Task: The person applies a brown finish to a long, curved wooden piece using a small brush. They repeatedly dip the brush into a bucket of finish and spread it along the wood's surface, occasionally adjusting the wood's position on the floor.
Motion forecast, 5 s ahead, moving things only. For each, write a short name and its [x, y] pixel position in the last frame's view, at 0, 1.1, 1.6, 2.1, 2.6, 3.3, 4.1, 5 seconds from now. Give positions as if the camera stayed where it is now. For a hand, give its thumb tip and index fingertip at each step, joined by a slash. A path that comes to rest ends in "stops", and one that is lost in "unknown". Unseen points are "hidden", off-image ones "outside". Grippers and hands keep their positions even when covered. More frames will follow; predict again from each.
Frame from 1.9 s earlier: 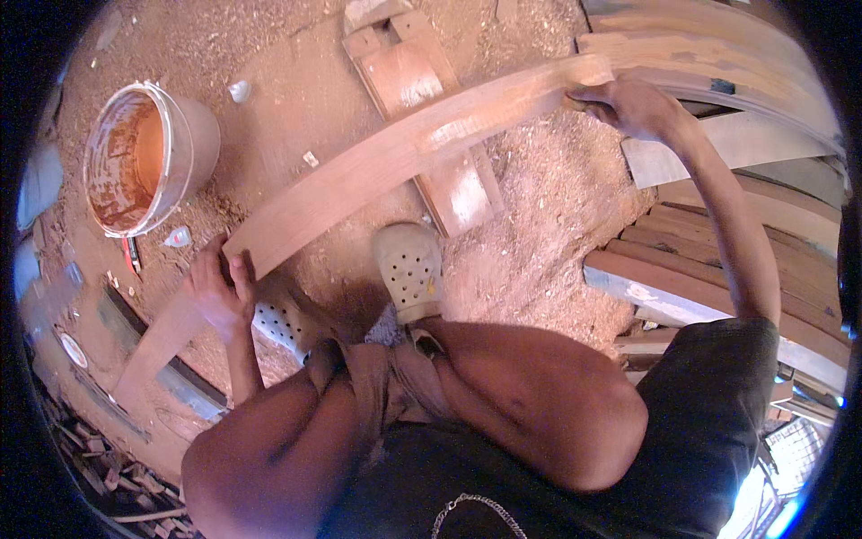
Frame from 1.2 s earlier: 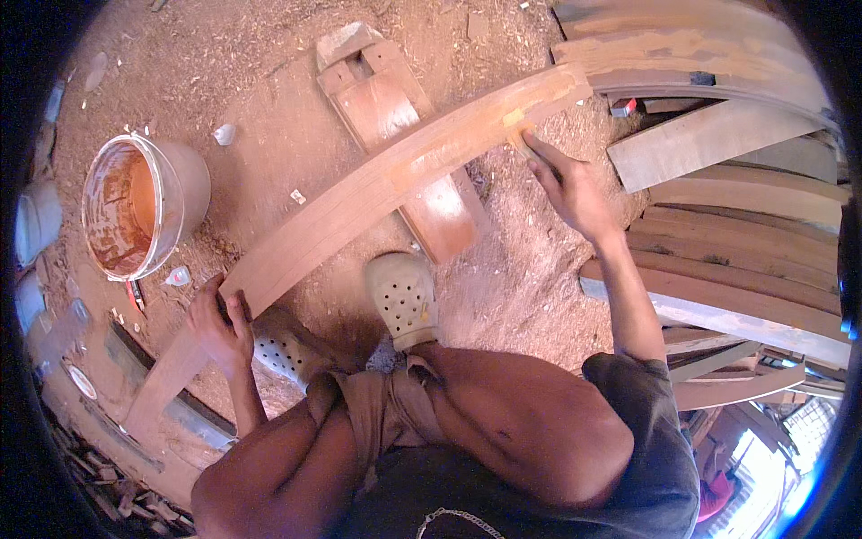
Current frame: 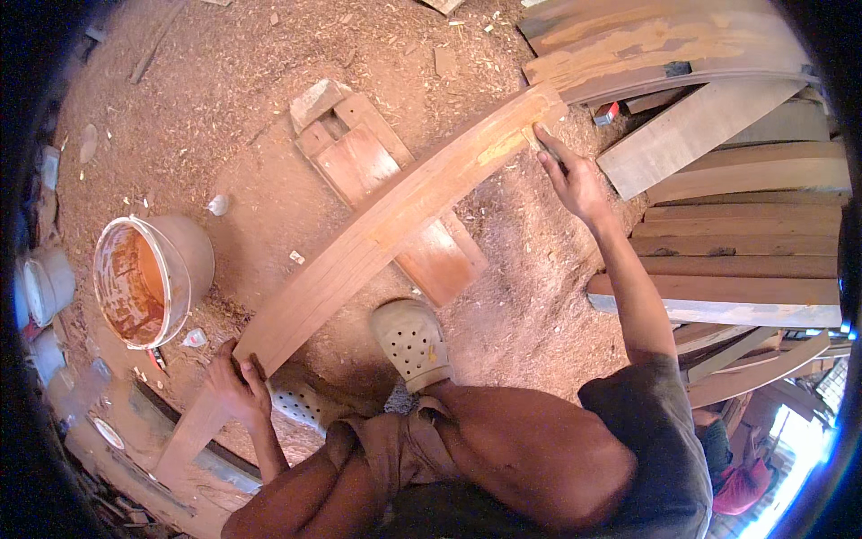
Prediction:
long curved wooden plank: [330, 279] [325, 283] [294, 312] [333, 274] [325, 279] [322, 286] stops
small flat putty knife (applicator): [550, 150] [559, 164] [502, 247] [581, 176] [563, 137] [576, 171] [567, 110] [558, 120]
left hand: [243, 355]/[230, 340] [253, 352]/[234, 336] [262, 352]/[239, 331] [243, 351]/[232, 338] stops
right hand: [543, 156]/[538, 128] [534, 140]/[536, 138] [457, 232]/[456, 217] [571, 161]/[568, 139] [563, 146]/[560, 118] [572, 162]/[565, 148] [569, 110]/[561, 90] [554, 130]/[549, 109]

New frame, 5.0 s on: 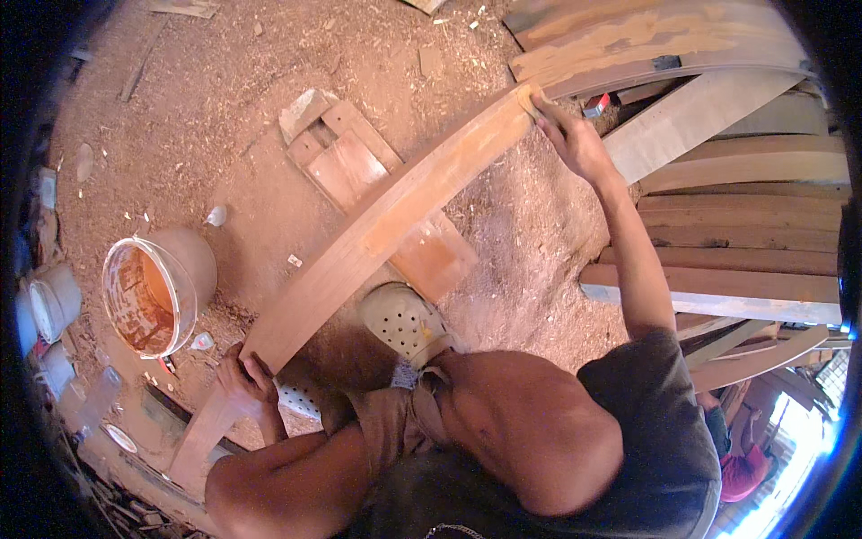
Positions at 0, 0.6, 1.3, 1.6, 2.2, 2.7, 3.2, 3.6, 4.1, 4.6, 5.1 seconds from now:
long curved wooden plank: [321, 286] [316, 287] [317, 287] [315, 289] [306, 302] [302, 308] [309, 297] [311, 292] [310, 297] [308, 300] [267, 348]
small flat putty knife (applicator): [545, 115] [540, 109] [547, 105] [562, 102] [552, 110] [516, 211] [473, 227] [509, 208] [503, 215] [519, 156] [273, 226]
left hand: [245, 356]/[237, 345] [242, 356]/[234, 346] [246, 354]/[238, 344] [246, 351]/[238, 344] [253, 347]/[242, 339] [256, 347]/[244, 338] [246, 354]/[238, 346] [244, 353]/[237, 344] [243, 357]/[236, 347] [246, 352]/[237, 343] [263, 343]/[250, 339]
right hand: [541, 125]/[537, 103] [538, 112]/[537, 88] [545, 107]/[541, 85] [560, 108]/[554, 89] [533, 110]/[532, 110] [520, 185]/[506, 195] [473, 219]/[477, 228] [515, 197]/[499, 194] [507, 209]/[501, 226] [502, 153]/[528, 147] [259, 231]/[289, 211]

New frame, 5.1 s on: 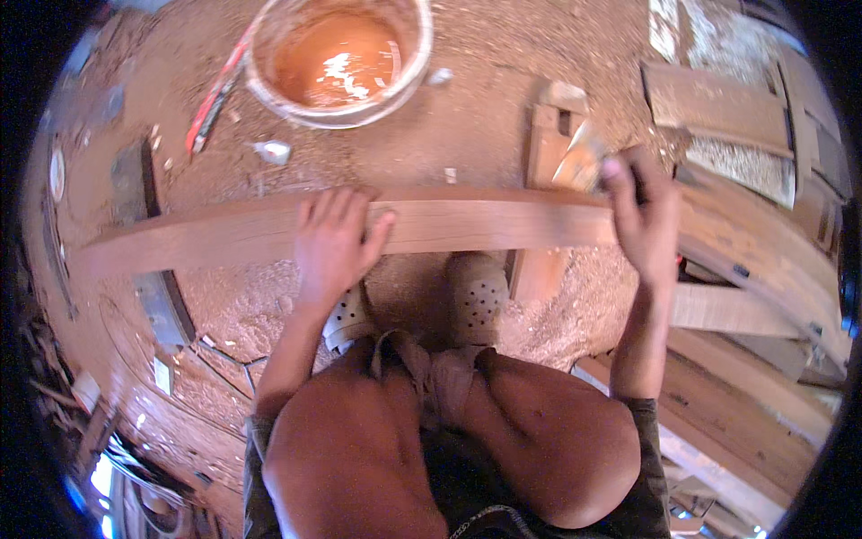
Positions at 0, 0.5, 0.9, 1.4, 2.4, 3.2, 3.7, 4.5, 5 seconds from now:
long curved wooden plank: [382, 222] [361, 226] [370, 220] [339, 228] [376, 218] [433, 217] stops
small flat putty knife (applicator): [599, 167] [418, 30] [314, 56] [396, 71] [475, 151] [544, 262] [540, 262] [512, 274] [514, 258]
left hand: [386, 215]/[368, 198] [404, 230]/[386, 208] [404, 231]/[388, 208] [412, 231]/[399, 206] [398, 219]/[386, 198] [365, 213]/[356, 195] stops
right hand: [603, 162]/[611, 172] [456, 71]/[419, 32] [338, 74]/[347, 72] [412, 64]/[407, 64] [485, 182]/[460, 139] [534, 283]/[552, 248] [529, 282]/[542, 250] [501, 289]/[513, 253] [535, 278]/[512, 248]

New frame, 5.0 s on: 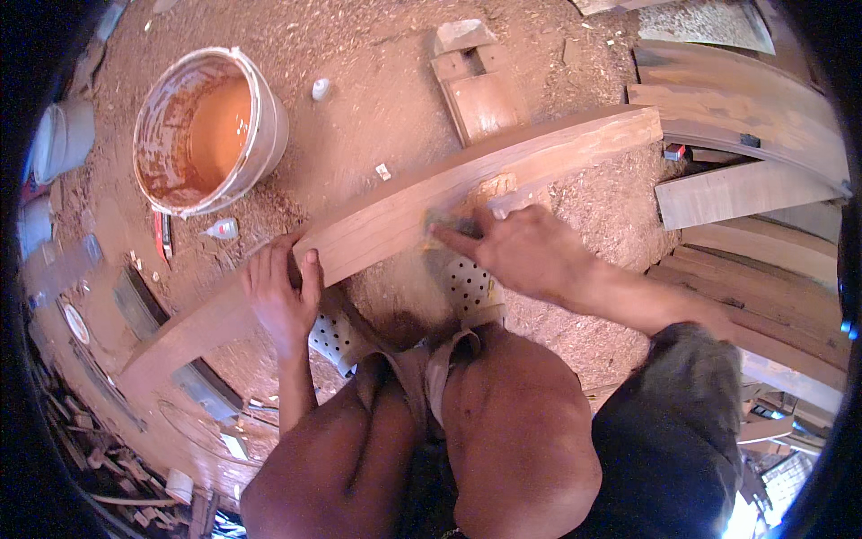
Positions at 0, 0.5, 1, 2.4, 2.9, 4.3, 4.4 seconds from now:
long curved wooden plank: [369, 230] [360, 234] [361, 234] [347, 240] [333, 247] stops
small flat putty knife (applicator): [461, 232] [563, 186] [508, 218] [470, 191] [594, 155] [425, 212] [426, 208]
right hand: [492, 243]/[456, 221] [571, 206]/[551, 170] [508, 240]/[505, 198] [490, 208]/[455, 188] [577, 163]/[560, 121] [452, 237]/[412, 205] [455, 231]/[416, 204]

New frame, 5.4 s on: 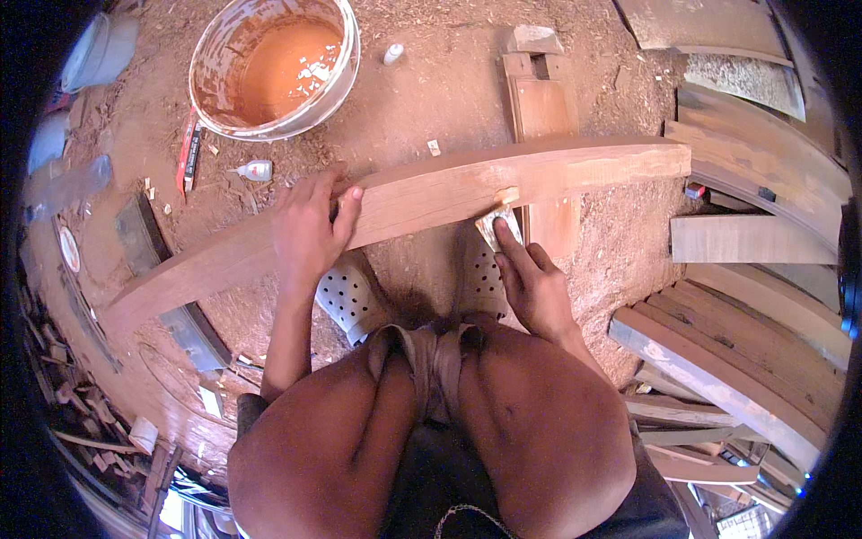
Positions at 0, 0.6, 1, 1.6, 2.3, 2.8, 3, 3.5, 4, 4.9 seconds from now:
long curved wooden plank: [387, 205] [383, 204] [393, 201] [380, 205] [368, 214] [345, 215] [344, 216] [338, 215] [345, 214] [350, 215]
small flat putty knife (applicator): [506, 240] [467, 255] [512, 215] [561, 250] [536, 246] [465, 238] [469, 249] [429, 250] [384, 298] [535, 213]
left hand: [353, 188]/[338, 168] [350, 190]/[335, 170] [354, 190]/[339, 174] [359, 193]/[346, 171] [349, 226]/[339, 179] [309, 207]/[299, 189] [312, 209]/[301, 190] [314, 211]/[301, 190] [313, 212]/[300, 193] [319, 214]/[308, 190]
right hand: [502, 253]/[500, 213] [482, 284]/[454, 250] [538, 237]/[502, 203] [559, 247]/[550, 215] [526, 254]/[525, 205] [457, 254]/[465, 219] [457, 262]/[464, 225] [420, 269]/[429, 232] [389, 315]/[376, 269] [528, 228]/[531, 190]

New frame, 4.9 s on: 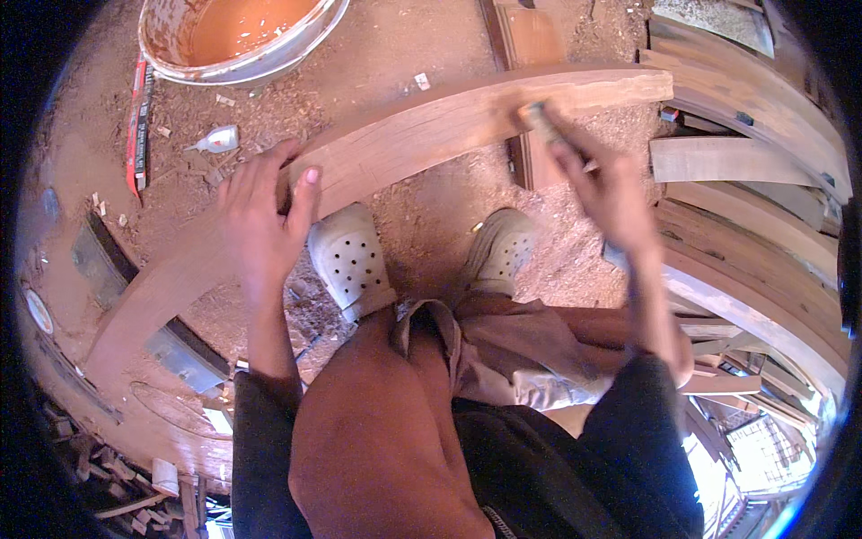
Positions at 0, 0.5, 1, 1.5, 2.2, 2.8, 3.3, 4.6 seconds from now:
small flat putty knife (applicator): [555, 136] [493, 160] [464, 160] [445, 172] [514, 122] [465, 157] [469, 155] [402, 184]
right hand: [550, 152]/[546, 113] [487, 171]/[492, 128] [457, 181]/[463, 137] [437, 192]/[441, 145] [530, 139]/[506, 116] [462, 176]/[470, 128] [467, 173]/[470, 127] [403, 197]/[407, 145]

